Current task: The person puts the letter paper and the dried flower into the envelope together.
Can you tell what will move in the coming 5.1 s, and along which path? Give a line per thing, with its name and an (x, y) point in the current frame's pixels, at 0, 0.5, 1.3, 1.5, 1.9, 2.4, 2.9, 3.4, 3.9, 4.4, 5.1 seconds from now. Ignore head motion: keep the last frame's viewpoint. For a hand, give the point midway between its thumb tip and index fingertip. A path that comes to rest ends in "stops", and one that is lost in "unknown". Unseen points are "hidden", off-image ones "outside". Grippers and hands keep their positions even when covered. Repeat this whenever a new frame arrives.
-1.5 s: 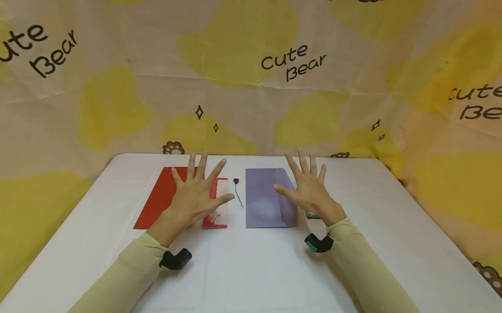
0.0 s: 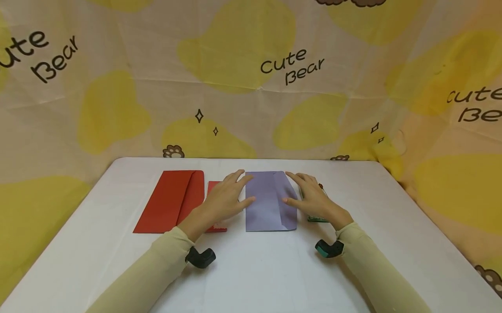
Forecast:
left hand: (251, 188) (264, 190) (273, 196) (272, 197) (274, 199) (280, 205) (279, 208) (277, 207) (278, 208) (276, 207) (275, 205)
right hand: (282, 186) (284, 189) (284, 194) (284, 195) (284, 199) (284, 200) stops

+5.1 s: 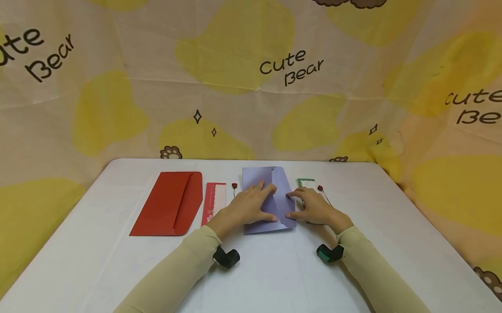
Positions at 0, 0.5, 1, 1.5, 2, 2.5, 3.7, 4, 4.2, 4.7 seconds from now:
right hand: (285, 205) (292, 196) (304, 193) (308, 198) (309, 202) (311, 200) (308, 200) (309, 199) (310, 195) (313, 189)

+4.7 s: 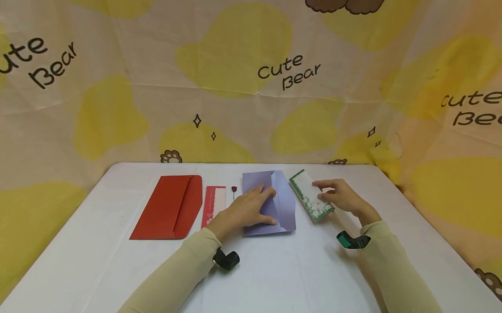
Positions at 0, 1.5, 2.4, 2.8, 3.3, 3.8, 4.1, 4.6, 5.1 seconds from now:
green-bordered folded letter paper: (311, 196) (292, 195) (284, 198) (282, 198) (279, 198) stops
right hand: (312, 191) (295, 194) (288, 199) (285, 200) (279, 200) (275, 197) stops

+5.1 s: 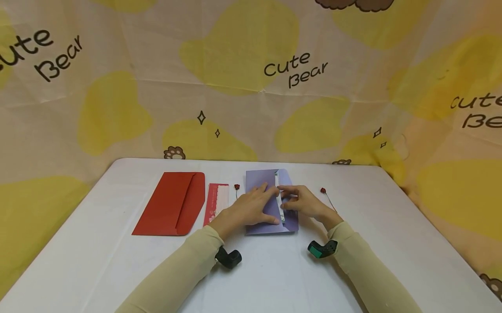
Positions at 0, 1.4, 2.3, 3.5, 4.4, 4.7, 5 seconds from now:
right hand: (276, 198) (274, 205) (273, 205) (277, 198) (291, 189) (298, 186) (304, 184)

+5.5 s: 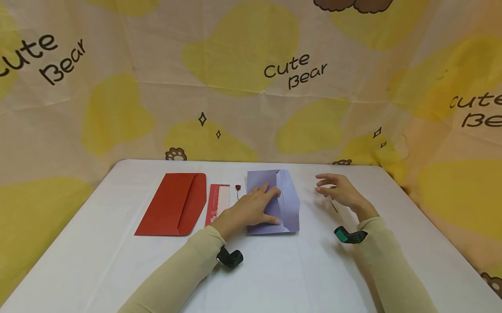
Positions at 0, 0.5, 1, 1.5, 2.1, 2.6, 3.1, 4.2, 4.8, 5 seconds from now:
right hand: (313, 184) (321, 184) (324, 188) (326, 193) (326, 197) (326, 198) stops

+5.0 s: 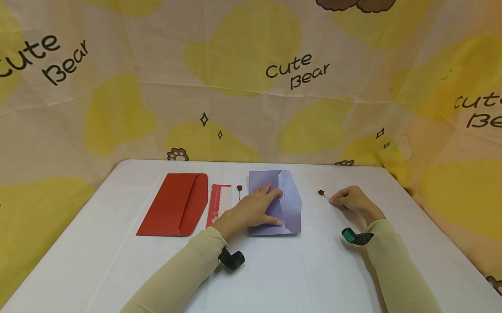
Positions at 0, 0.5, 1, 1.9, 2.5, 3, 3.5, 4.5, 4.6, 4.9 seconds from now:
dried red rose with stem: (330, 199) (331, 198) (328, 195) (319, 190) (313, 187) (307, 188) (301, 191) (294, 191) (293, 191) (291, 194)
right hand: (329, 202) (330, 201) (327, 197) (316, 192) (310, 189) (303, 191) (298, 194) (291, 195) stops

